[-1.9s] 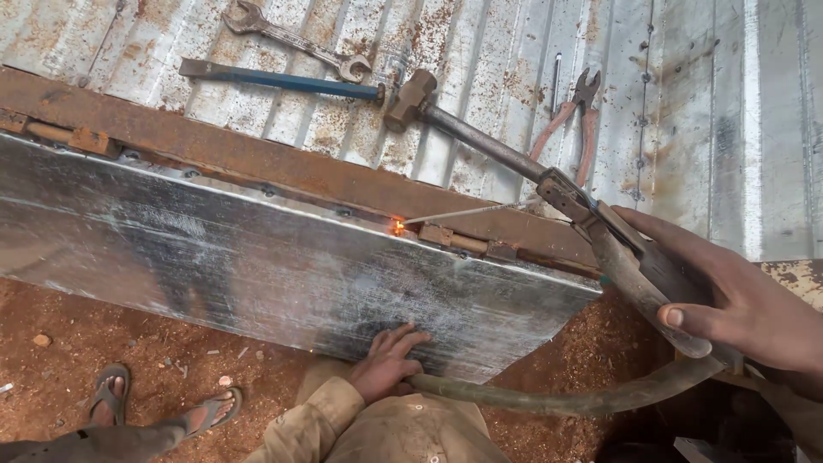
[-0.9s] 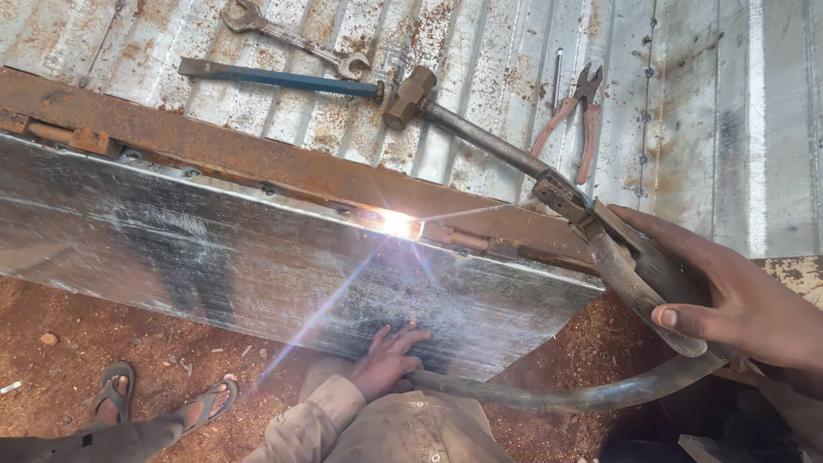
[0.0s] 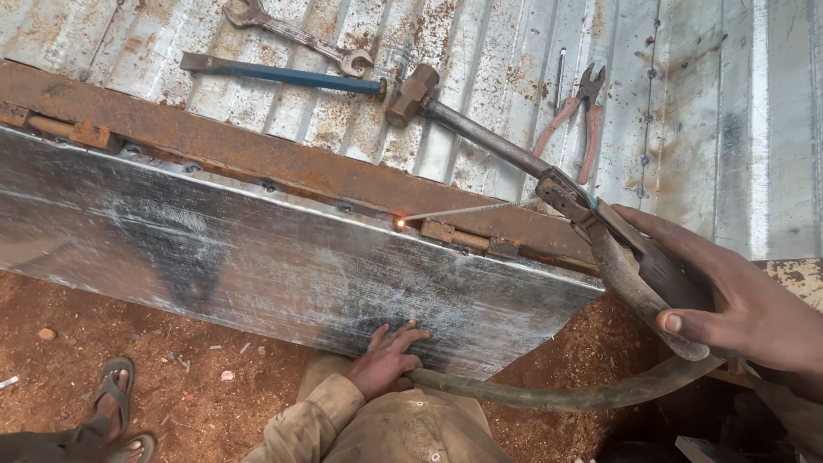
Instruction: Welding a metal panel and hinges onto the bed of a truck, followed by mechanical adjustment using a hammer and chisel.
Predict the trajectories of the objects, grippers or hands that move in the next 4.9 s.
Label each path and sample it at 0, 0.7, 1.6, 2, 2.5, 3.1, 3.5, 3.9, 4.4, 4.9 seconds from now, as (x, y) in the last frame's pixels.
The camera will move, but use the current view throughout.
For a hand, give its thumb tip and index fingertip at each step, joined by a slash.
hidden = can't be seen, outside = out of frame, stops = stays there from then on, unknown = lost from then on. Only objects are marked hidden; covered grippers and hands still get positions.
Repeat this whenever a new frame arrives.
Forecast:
welding electrode holder with rod: (630, 264) (624, 264) (630, 263) (626, 265) (624, 265) (637, 265) (681, 352) outside outside outside
left hand: (409, 388)/(410, 376) (408, 387)/(410, 377) (408, 387)/(411, 375) (408, 386)/(411, 375) (409, 385)/(411, 374) (408, 385)/(409, 374) (401, 385)/(410, 371) (392, 380)/(407, 364) (356, 398)/(362, 388) (318, 406)/(321, 401)
right hand: (651, 315)/(639, 224) (643, 314)/(629, 224) (652, 318)/(640, 225) (647, 315)/(632, 227) (645, 313)/(630, 225) (662, 330)/(647, 223) (725, 439)/(713, 306) outside/(732, 437) outside outside

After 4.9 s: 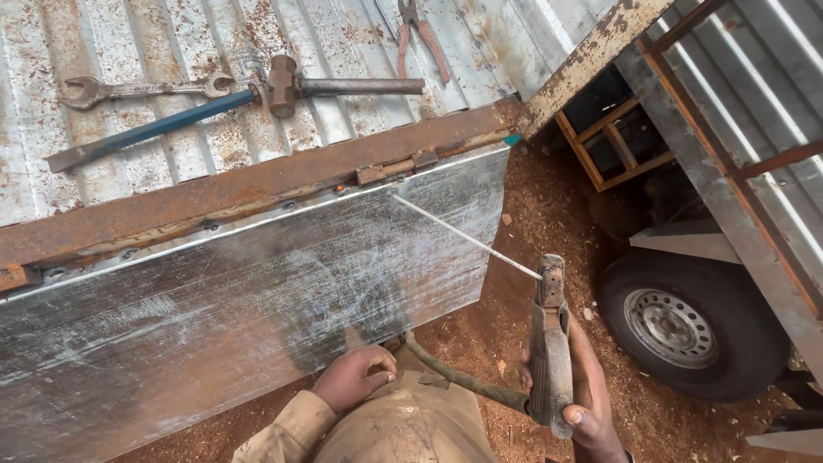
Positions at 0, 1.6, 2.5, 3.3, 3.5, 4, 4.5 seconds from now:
welding electrode holder with rod: (552, 345) (547, 321) (455, 347) (455, 347) hidden hidden hidden
metal-handled hammer: (334, 86) (334, 86) (349, 83) (604, 168) (657, 35) outside outside
blue chisel: (157, 127) (211, 147) (221, 72) (482, 24) (475, 59) (460, 64) (471, 59)
left hand: (391, 378)/(390, 374) (238, 155)/(224, 127) (245, 94)/(238, 70) (493, 31)/(478, 17) (483, 57)/(481, 31) (467, 64)/(464, 34) (481, 61)/(479, 28)
right hand: (569, 393)/(556, 308) (558, 303)/(560, 300) (377, 101)/(385, 84) (624, 199)/(595, 192) (695, 94)/(658, 73) outside outside

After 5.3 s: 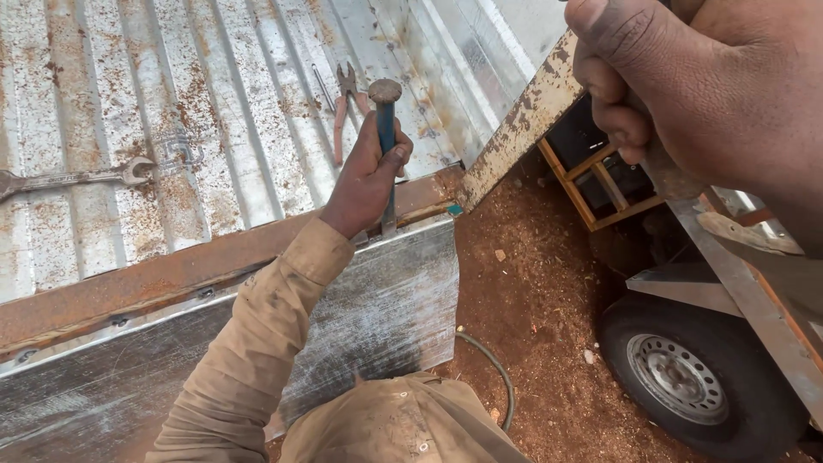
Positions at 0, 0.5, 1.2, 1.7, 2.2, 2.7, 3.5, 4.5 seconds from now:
metal-handled hammer: (550, 27) (591, 23) (518, 65) (507, 113) (596, 75) (578, 181) (401, 302) (390, 272)
blue chisel: (387, 154) (398, 150) (424, 141) (443, 142) (454, 137) (384, 107) (110, 237) (177, 160)
left hand: (405, 147)/(403, 131) (416, 148)/(414, 135) (440, 148)/(440, 130) (452, 155)/(458, 120) (462, 152)/(468, 120) (404, 140)/(392, 144) (112, 303)/(130, 304) (187, 187)/(168, 172)
right hand: (602, 31)/(600, 89) (579, 69)/(567, 61) (559, 132)/(594, 122) (552, 182)/(581, 152) (592, 142)/(632, 107) (554, 249)/(558, 227) (382, 309)/(389, 308) (392, 287)/(388, 284)

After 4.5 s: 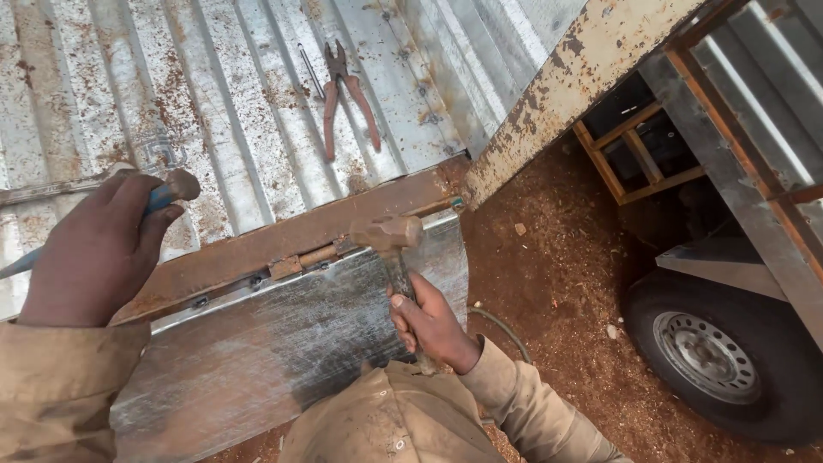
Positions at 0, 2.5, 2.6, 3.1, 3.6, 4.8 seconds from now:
welding electrode holder with rod: hidden (590, 338) (604, 325) (593, 302) (605, 303) (601, 309)
metal-handled hammer: (397, 270) (564, 313) (536, 301) stops
left hand: (172, 207)/(151, 192) (565, 372)/(570, 336) (548, 353)/(546, 320) (559, 335)/(546, 314) (561, 336)/(538, 311) (564, 339)/(538, 308)
right hand: (396, 293)/(392, 288) (604, 363)/(586, 341) (620, 355)/(594, 332) (614, 328)/(592, 314) (626, 329)/(602, 311) (621, 334)/(599, 312)

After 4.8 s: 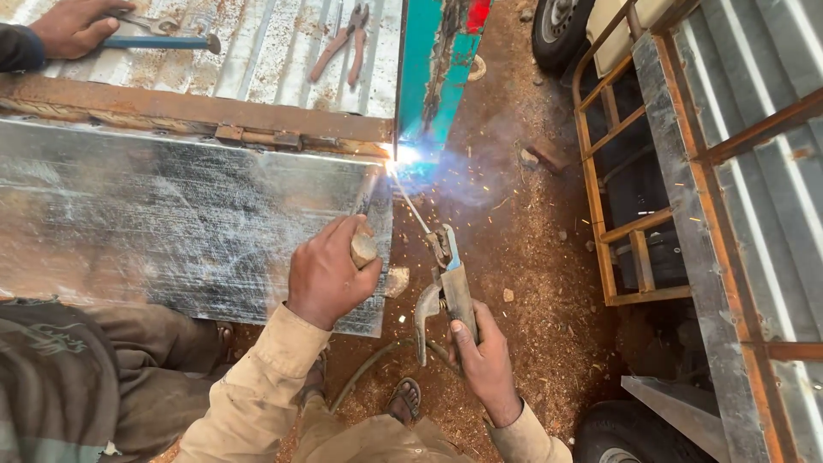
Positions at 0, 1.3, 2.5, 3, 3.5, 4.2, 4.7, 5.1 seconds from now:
welding electrode holder with rod: (453, 296) (461, 308) (489, 321) (532, 274) (482, 221) (429, 312) (341, 353) (260, 344)
metal-handled hammer: (364, 216) (363, 214) (268, 183) (295, 213) (303, 221) (288, 218) outside outside
left hand: (374, 257)/(362, 217) (374, 257)/(360, 218) (263, 242)/(260, 204) (287, 267)/(289, 248) (301, 268)/(306, 261) (277, 278)/(278, 256) outside outside
right hand: (454, 322)/(453, 303) (464, 335)/(463, 315) (488, 335)/(497, 312) (551, 296)/(569, 276) (493, 246)/(514, 224) (431, 345)/(430, 321) (356, 382)/(330, 348) (249, 399)/(232, 398)

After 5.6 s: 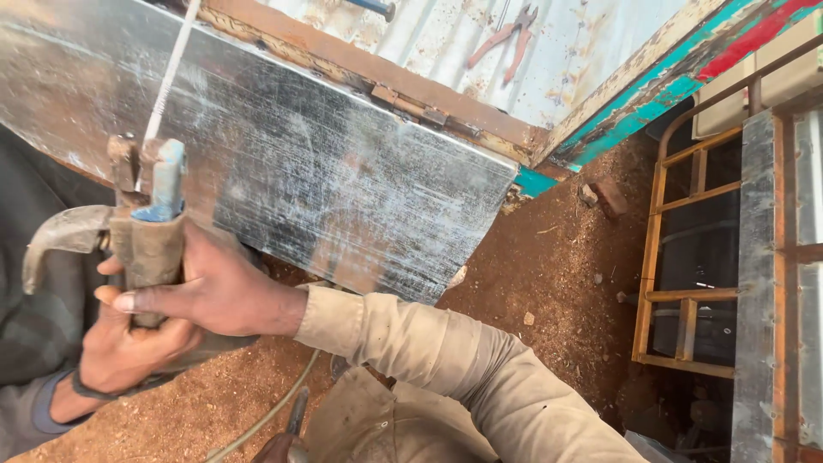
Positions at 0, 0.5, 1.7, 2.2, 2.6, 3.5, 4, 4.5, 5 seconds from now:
metal-handled hammer: (297, 422) (320, 318) (530, 218) (594, 181) (643, 65) outside outside outside outside
blue chisel: (360, 3) (360, 3) outside (581, 31) (587, 35) (583, 36) (582, 38) (593, 43) (593, 41)
left hand: (133, 283)/(170, 299) (318, 334)/(314, 327) outside (604, 18)/(600, 33) (612, 26)/(607, 43) (610, 30)/(603, 48) (610, 35)/(601, 53) (623, 39)/(611, 59) (618, 44)/(611, 59)
right hand: (123, 304)/(125, 252) (343, 320)/(335, 296) (513, 216)/(500, 228) (577, 187)/(570, 188) (621, 75)/(613, 98) outside/(670, 21) outside outside/(652, 1) outside/(650, 17)

